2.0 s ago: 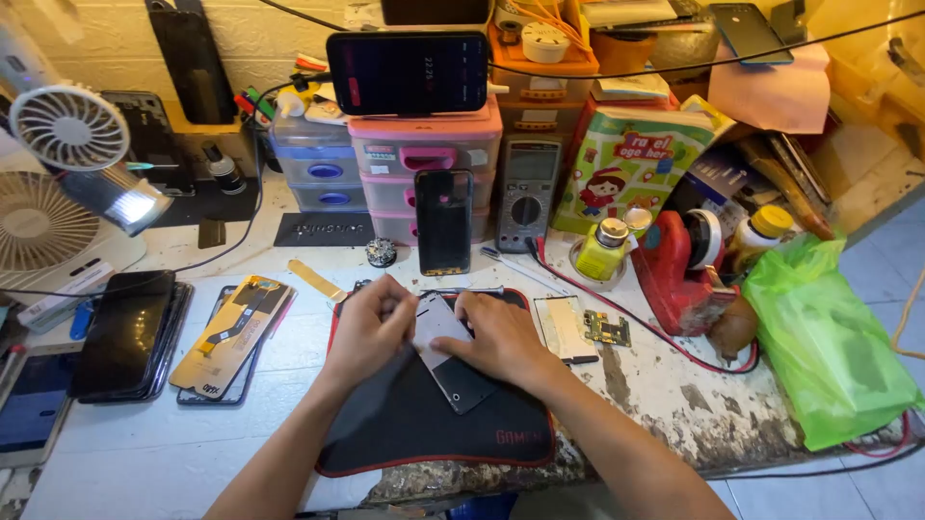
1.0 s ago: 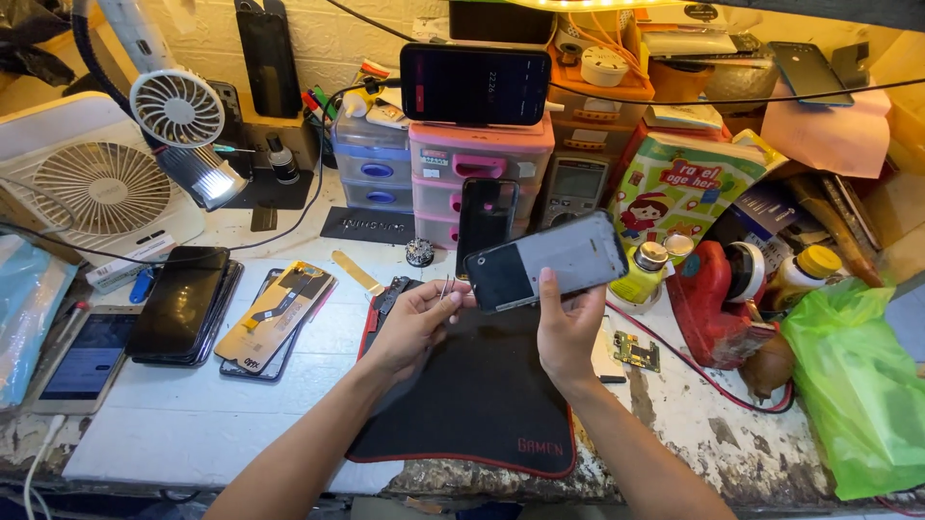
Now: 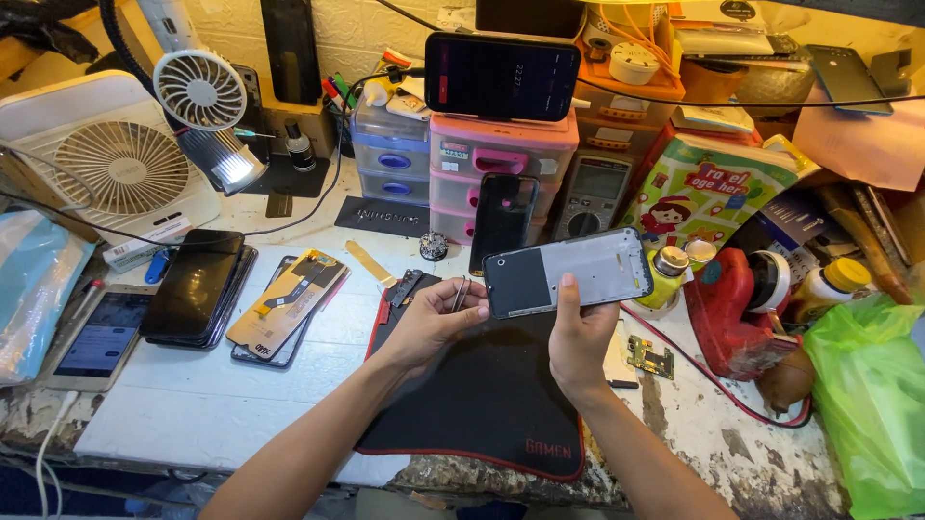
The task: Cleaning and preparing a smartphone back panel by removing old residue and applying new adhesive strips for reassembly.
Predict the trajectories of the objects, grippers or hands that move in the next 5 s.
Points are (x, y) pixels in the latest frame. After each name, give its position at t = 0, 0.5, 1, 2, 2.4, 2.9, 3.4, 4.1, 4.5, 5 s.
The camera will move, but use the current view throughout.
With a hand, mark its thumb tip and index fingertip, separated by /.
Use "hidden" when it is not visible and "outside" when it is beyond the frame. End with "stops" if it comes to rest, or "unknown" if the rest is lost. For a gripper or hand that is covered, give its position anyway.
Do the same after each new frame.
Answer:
grey and black phone frame panel: (567, 273) (569, 289) (568, 272) (517, 291) (530, 311) (542, 322) (544, 330) stops
metal tweezers: (461, 295) (459, 297) (466, 300) (419, 267) (460, 314) (483, 333) (511, 347) (517, 348) stops
left hand: (492, 309)/(486, 293) (489, 307)/(488, 294) (492, 312)/(496, 306) (412, 261)/(437, 263) (464, 319)/(461, 321) (480, 332)/(473, 348) (502, 347)/(497, 353) (508, 350)/(500, 361) stops
right hand: (559, 276)/(586, 264) (551, 291)/(593, 277) (559, 285)/(590, 270) (530, 283)/(536, 273) (530, 306)/(540, 296) (542, 314)/(537, 301) (536, 315)/(544, 313) (536, 317)/(543, 315) stops

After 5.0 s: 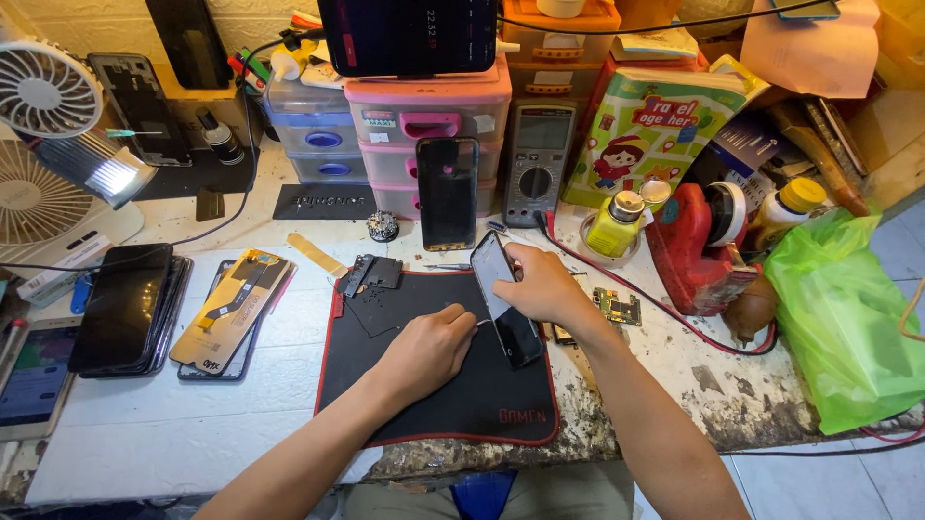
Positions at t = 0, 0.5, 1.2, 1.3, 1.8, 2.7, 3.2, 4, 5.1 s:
metal tweezers: (480, 324) (482, 326) (489, 350) (493, 357) (496, 367) (493, 372) (487, 368) (500, 368) (486, 331)
left hand: (468, 328)/(465, 338) (469, 331)/(465, 343) (477, 352)/(474, 365) (479, 360)/(477, 373) (491, 372)/(472, 388) (493, 375)/(476, 387) (496, 367)/(488, 380) (496, 376)/(479, 390) (479, 338)/(474, 346)

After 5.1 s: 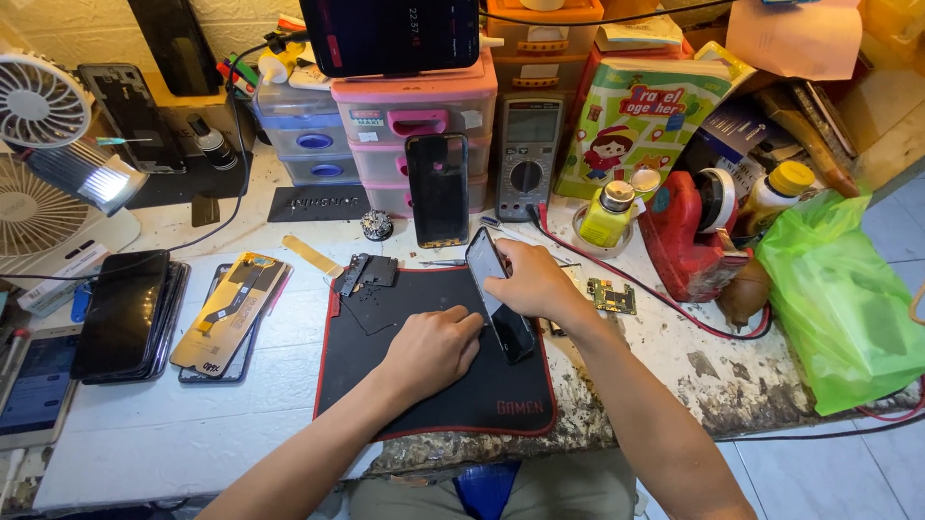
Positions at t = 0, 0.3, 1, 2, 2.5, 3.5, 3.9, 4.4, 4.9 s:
grey and black phone frame panel: (500, 293) (500, 294) (510, 321) stops
metal tweezers: (481, 325) (477, 313) (431, 292) (451, 288) (453, 289) (457, 293) (464, 306) (490, 337) (521, 374)
left hand: (475, 332)/(470, 340) (468, 319)/(463, 327) (437, 292)/(437, 298) (443, 299)/(443, 306) (445, 299)/(444, 308) (446, 304)/(449, 312) (456, 315)/(457, 327) (483, 352)/(471, 365) (508, 385)/(497, 397)
right hand: (484, 280)/(500, 279) (486, 282)/(501, 279) (487, 310)/(496, 311) (484, 307)/(484, 295) (484, 308)/(482, 292) (488, 308)/(483, 287) (490, 309)/(484, 287) (494, 308)/(489, 300) (495, 307)/(490, 299)

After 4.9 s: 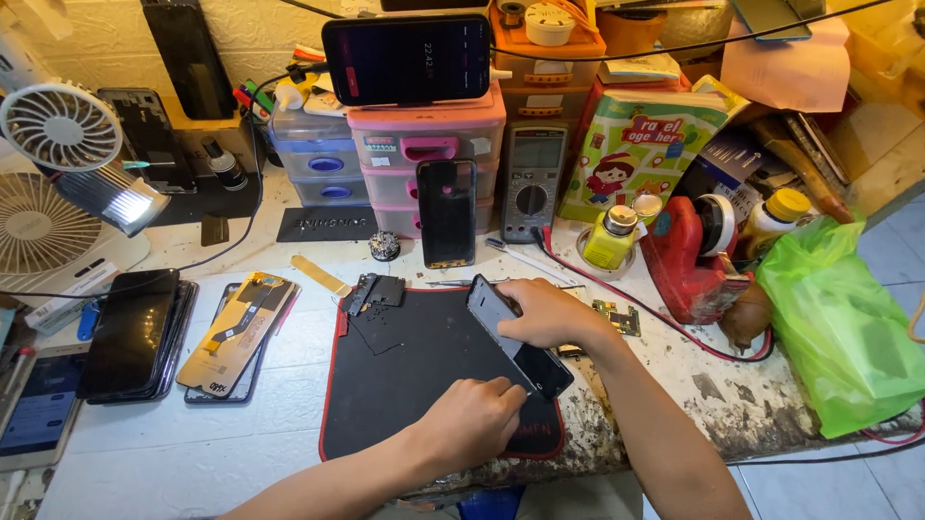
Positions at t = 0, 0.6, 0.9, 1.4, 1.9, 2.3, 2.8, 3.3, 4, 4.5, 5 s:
metal tweezers: (526, 394) (494, 351) (499, 358) hidden hidden hidden hidden hidden hidden (483, 345) (482, 344)
left hand: (513, 405)/(503, 418) (488, 360)/(478, 374) (489, 370)/(485, 376) (484, 363)/(480, 368) (481, 354)/(479, 367) (478, 353)/(478, 365) (476, 351)/(477, 365) (478, 351)/(477, 365) (479, 351)/(480, 365) (478, 349)/(478, 361) (478, 348)/(476, 357)
right hand: (500, 327)/(495, 319) (493, 327)/(488, 297) (492, 328)/(485, 299) (492, 326)/(486, 303) (495, 324)/(489, 307) (493, 324)/(491, 313) (490, 323)/(490, 307) (492, 323)/(491, 310) stops

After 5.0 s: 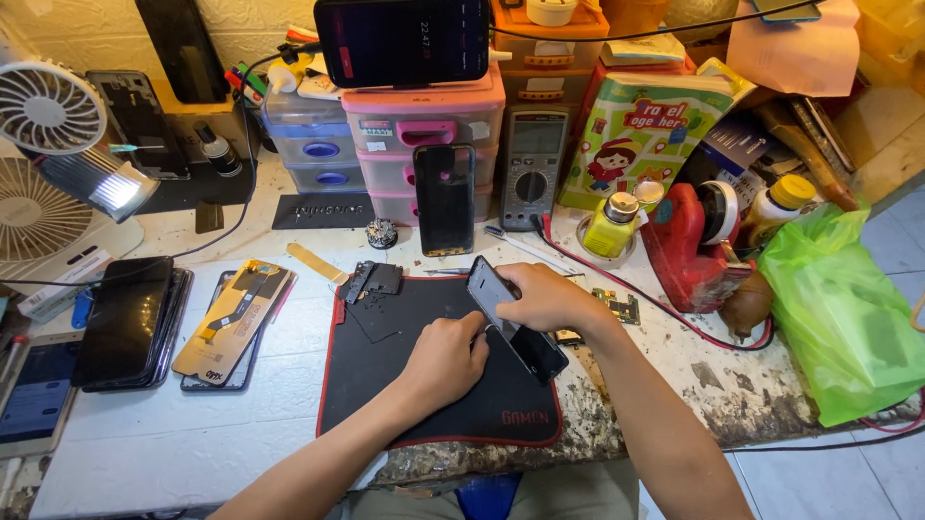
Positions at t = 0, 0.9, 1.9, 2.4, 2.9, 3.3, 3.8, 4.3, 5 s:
grey and black phone frame panel: (517, 322) (517, 320) (518, 319) (506, 283) (482, 305) (475, 313) (474, 313) (467, 319) (484, 306)
metal tweezers: (483, 331) (457, 309) (485, 320) (434, 285) (412, 286) (416, 289) (414, 294) stops
left hand: (479, 335)/(477, 344) (457, 310)/(454, 320) (476, 326)/(476, 335) (435, 295)/(448, 296) (450, 301)/(452, 294) (447, 299)/(446, 294) (445, 307)/(444, 310) (436, 306)/(440, 312) (440, 298)/(450, 301)
right hand: (494, 311)/(493, 302) (493, 309)/(494, 295) (496, 309)/(491, 293) (499, 271)/(490, 240) (472, 290)/(466, 267) (461, 302)/(460, 290) (460, 301)/(467, 297) (461, 321)/(475, 322) (472, 281)/(469, 261)

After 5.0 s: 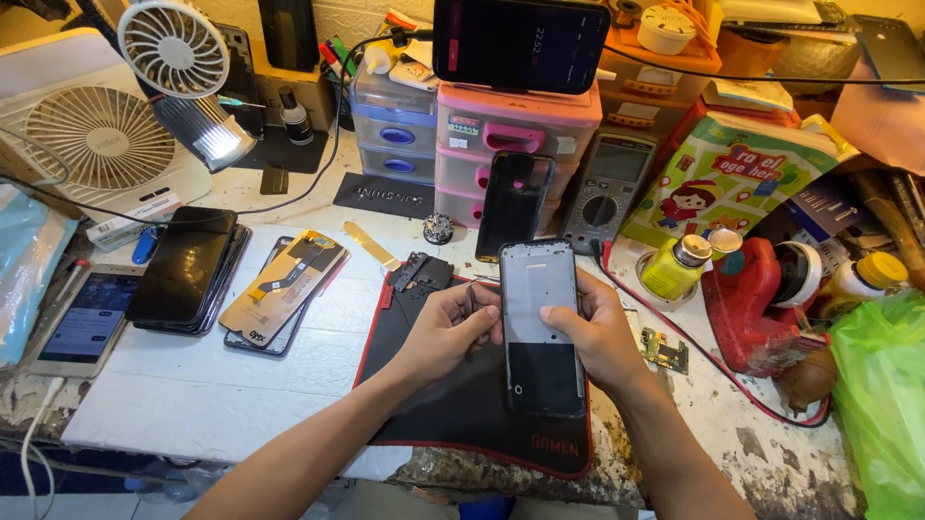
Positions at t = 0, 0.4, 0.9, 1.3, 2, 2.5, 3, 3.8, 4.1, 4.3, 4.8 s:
grey and black phone frame panel: (543, 328) (543, 326) (562, 291) (504, 283) (473, 278) (431, 253) (455, 259) (463, 264) (454, 265) (438, 271) (434, 273)
metal tweezers: (471, 300) (473, 299) (380, 244) (370, 261) (353, 288) stops
left hand: (496, 310)/(506, 315) (498, 312)/(506, 311) (378, 242)/(385, 232) (385, 255)/(374, 232) (509, 311)/(471, 234) (435, 258)/(424, 212) (441, 250)/(449, 250) (452, 256)/(456, 256) (437, 248)/(456, 232) (375, 242)/(469, 239) (363, 246)/(467, 247)
right hand: (537, 301)/(535, 279) (538, 304)/(531, 283) (568, 266)/(567, 254) (524, 281)/(525, 260) (507, 296)/(488, 316) (541, 302)/(554, 281) (489, 300)/(552, 226) (478, 317)/(550, 237) (536, 285)/(542, 249) (479, 322)/(511, 261) (468, 324)/(481, 276)

